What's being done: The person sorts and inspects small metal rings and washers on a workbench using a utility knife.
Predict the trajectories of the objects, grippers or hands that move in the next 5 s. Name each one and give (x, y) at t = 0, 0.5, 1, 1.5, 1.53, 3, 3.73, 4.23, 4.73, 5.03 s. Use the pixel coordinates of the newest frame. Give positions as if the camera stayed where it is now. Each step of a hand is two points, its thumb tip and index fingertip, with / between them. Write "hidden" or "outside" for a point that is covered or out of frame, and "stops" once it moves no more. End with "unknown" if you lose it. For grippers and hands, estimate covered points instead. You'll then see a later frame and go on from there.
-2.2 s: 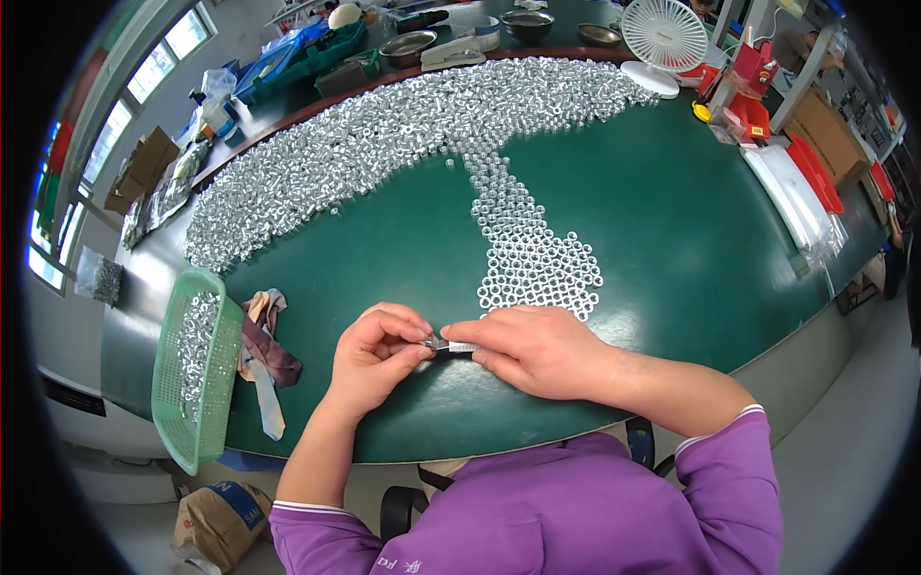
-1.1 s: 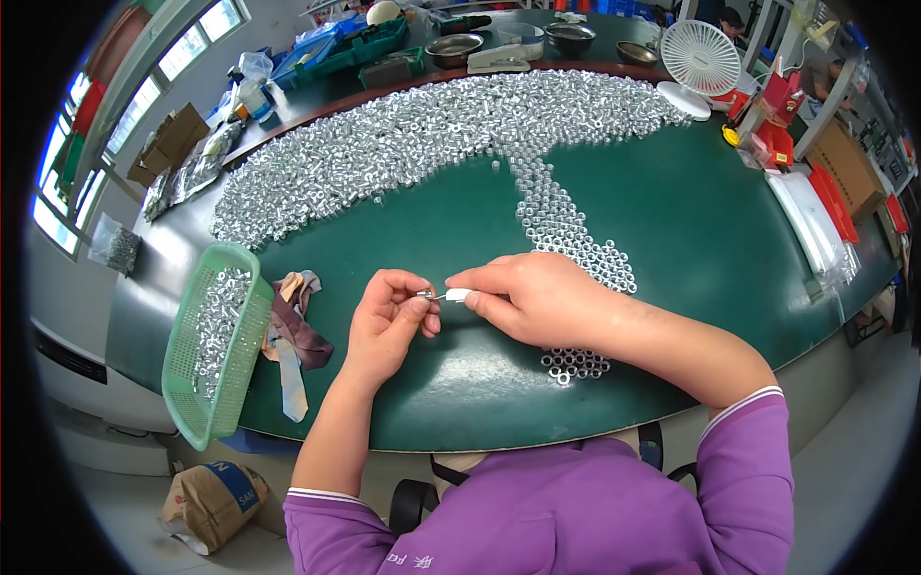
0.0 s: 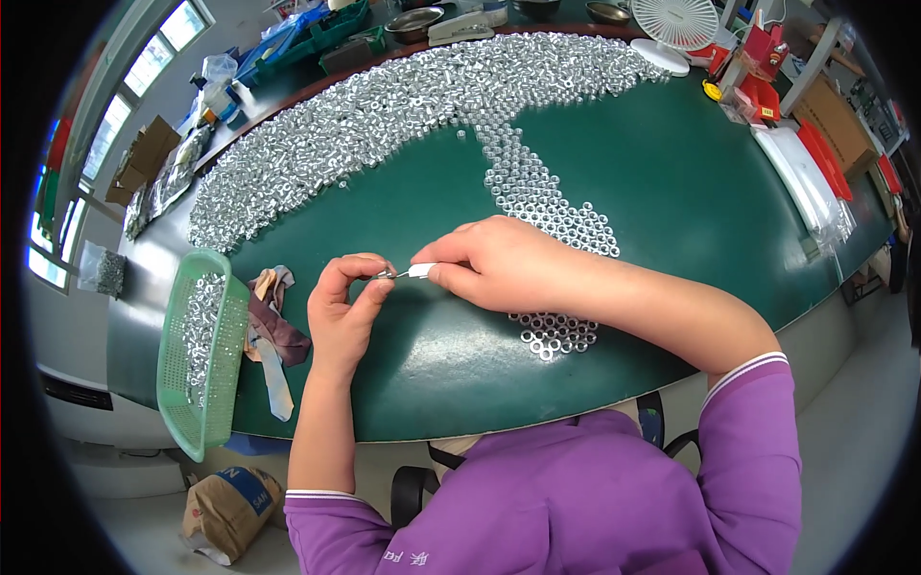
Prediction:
white utility knife: (424, 270) (613, 172) (621, 183) (617, 182) (616, 181) (635, 182) (640, 184) (624, 182) stops
handful of metal rings: hidden hidden (503, 293) (502, 304) (504, 304) (438, 285) (277, 271) hidden hidden hidden
left hand: (386, 280)/(378, 272) (365, 283)/(353, 281) (480, 308)/(476, 268) (524, 362)/(509, 256) (529, 375)/(514, 260) (423, 232)/(449, 256) (236, 243)/(257, 248) (250, 266)/(220, 247) (504, 361)/(496, 289) (309, 301)/(281, 275)
right hand: (437, 275)/(422, 263) (585, 192)/(564, 171) (625, 193)/(617, 167) (620, 192)/(611, 167) (619, 191)/(610, 166) (630, 190)/(622, 163) (636, 194)/(627, 166) (623, 193)/(615, 164) stops

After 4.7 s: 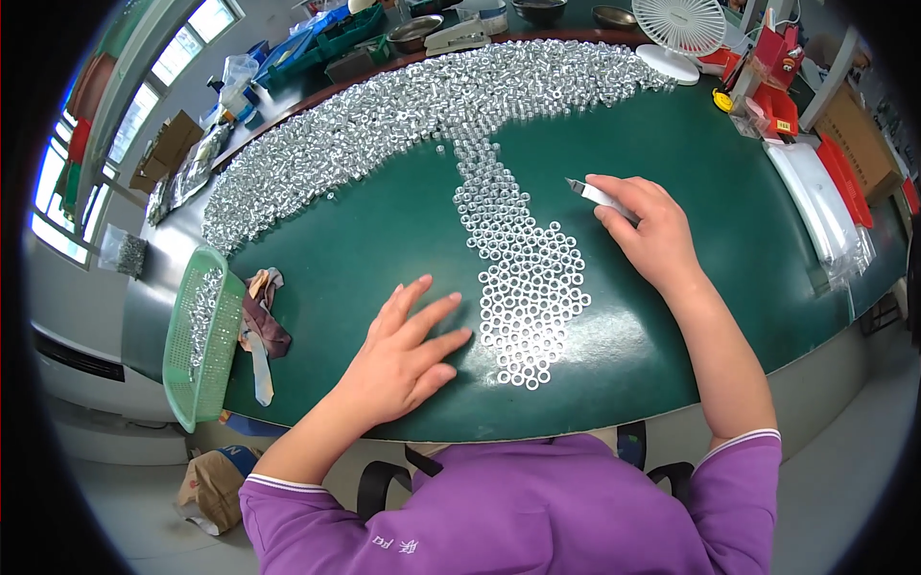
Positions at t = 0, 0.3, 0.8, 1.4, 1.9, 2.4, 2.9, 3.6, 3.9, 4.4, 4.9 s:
handful of metal rings: hidden hidden (473, 184) (478, 206) (456, 269) (420, 280) (378, 293) (371, 297) (368, 298) (373, 301) (292, 274)
left hand: (455, 375)/(451, 306) (291, 302)/(268, 276) (317, 255)/(302, 229) (456, 193)/(456, 153) (473, 301)/(464, 230) (465, 276)/(461, 260) (365, 239)/(390, 265) (370, 246)/(395, 272) (369, 247)/(394, 272) (374, 249)/(399, 279) (273, 234)/(294, 244)

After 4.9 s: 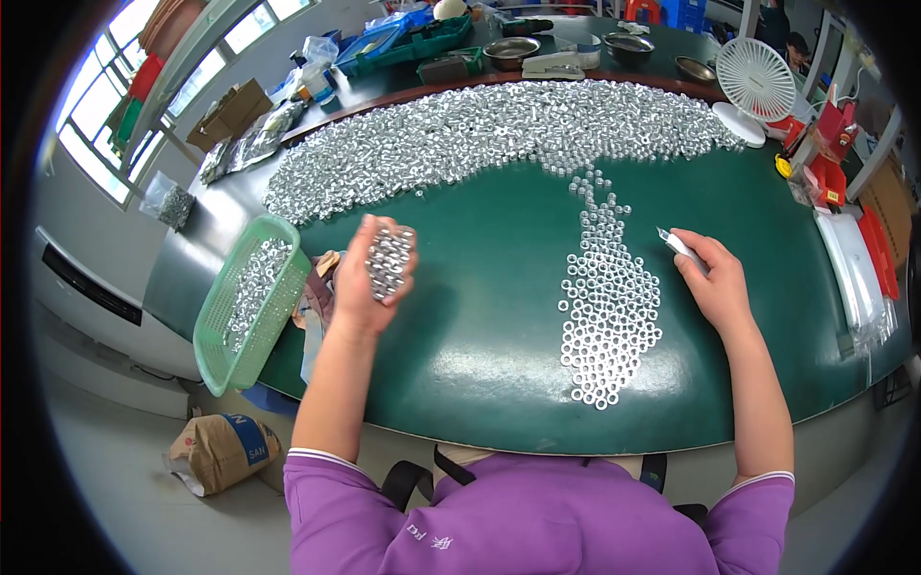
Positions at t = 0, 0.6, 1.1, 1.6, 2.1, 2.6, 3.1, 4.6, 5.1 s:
handful of metal rings: hidden (592, 213) (590, 219) (558, 275) (572, 280) (548, 275) (482, 287) (481, 297) (490, 297)
left hand: (361, 217)/(383, 232) (324, 191)/(341, 219) (565, 202)/(566, 166) (543, 339)/(559, 240) (557, 298)/(560, 273) (547, 279)/(540, 267) (463, 237)/(485, 264) (474, 248)/(497, 276) (482, 250)/(501, 276)

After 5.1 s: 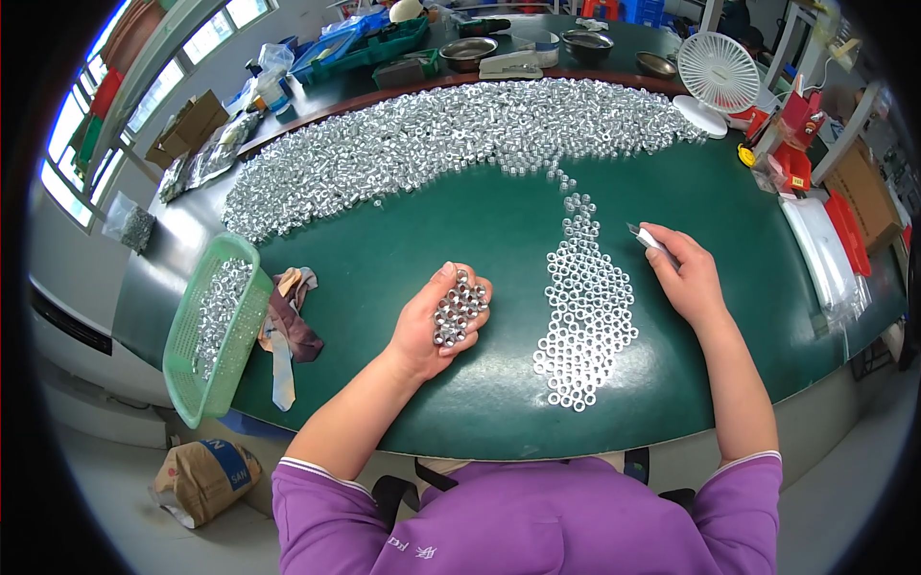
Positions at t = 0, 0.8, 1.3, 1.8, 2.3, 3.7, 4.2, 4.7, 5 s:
white utility knife: (656, 246) (496, 325) (572, 304) (532, 284) (642, 241) (631, 247) (672, 226) (661, 237) (657, 237)
multicolored cloth rag: (289, 328) (289, 328) (289, 328) (289, 328) (289, 328) (289, 328) (297, 293) (457, 348) (469, 285)
left hand: (448, 260)/(468, 285) (447, 259)/(464, 276) (447, 260)/(464, 275) (432, 252)/(454, 276) (435, 254)/(461, 282) (197, 284)/(186, 305) (298, 292)/(289, 273) (444, 363)/(457, 347) (492, 279)/(497, 259)
right hand: (652, 254)/(648, 229) (512, 341)/(505, 316) (516, 330)/(497, 310) (549, 296)/(533, 268) (639, 251)/(636, 225) (628, 252)/(624, 227) (659, 230)/(658, 206) (648, 243)/(644, 219) (651, 242)/(647, 220)

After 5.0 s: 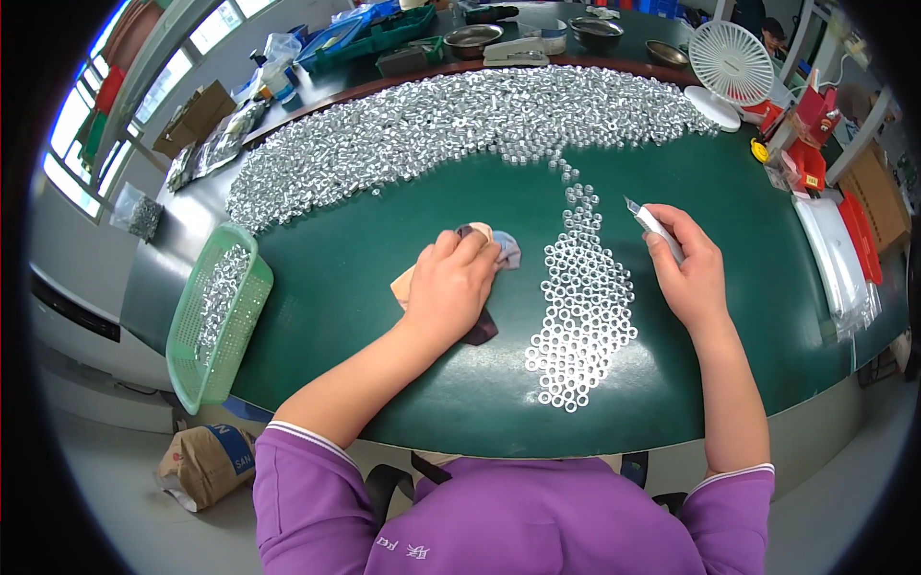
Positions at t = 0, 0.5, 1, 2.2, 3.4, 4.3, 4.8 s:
white utility knife: (659, 231) (652, 228) (687, 215) (703, 270) stops
multicolored cloth rag: (463, 276) (290, 349) (268, 355) (308, 336) stops
left hand: (488, 271)/(494, 250) (283, 327)/(278, 327) (254, 350)/(246, 328) (393, 390)/(393, 364) (405, 373)/(389, 345) (402, 398)/(398, 364) (408, 408)/(398, 375)
right hand: (654, 237)/(651, 213) (657, 233)/(653, 211) (677, 219)/(676, 197) (736, 230)/(735, 211) (742, 212)/(741, 209) (736, 257)/(732, 251) (719, 267)/(717, 262)

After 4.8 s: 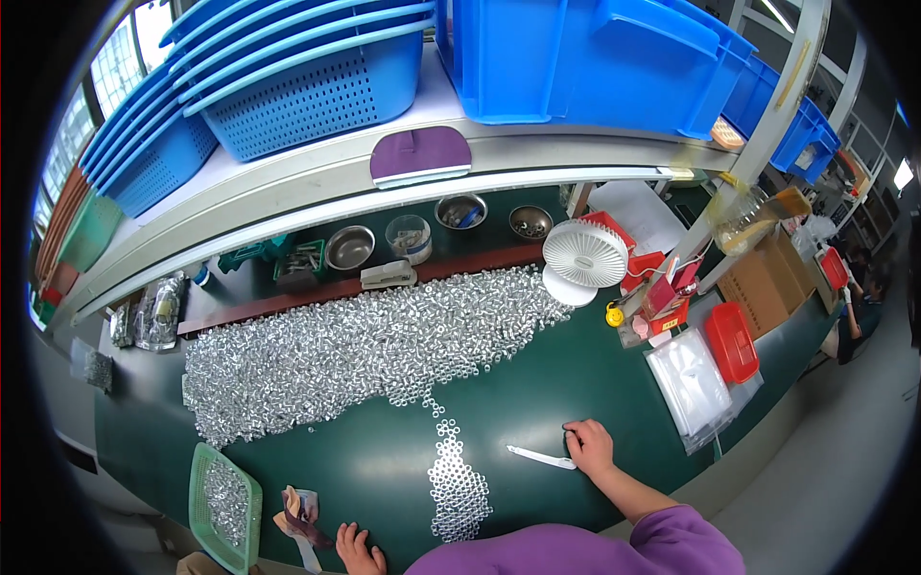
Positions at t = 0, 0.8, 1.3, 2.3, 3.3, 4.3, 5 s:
left hand: (375, 548)/(363, 531) (378, 558)/(364, 542) (375, 555)/(360, 536) (412, 479)/(414, 461) (575, 390)/(577, 365) (587, 389)/(588, 365) (410, 467)/(411, 449)
right hand: (570, 432)/(569, 428) (463, 249)/(466, 240) (575, 374)/(571, 358) (708, 382)/(721, 364) (719, 398)/(722, 383) (633, 438)/(631, 420) (599, 460)/(604, 441)

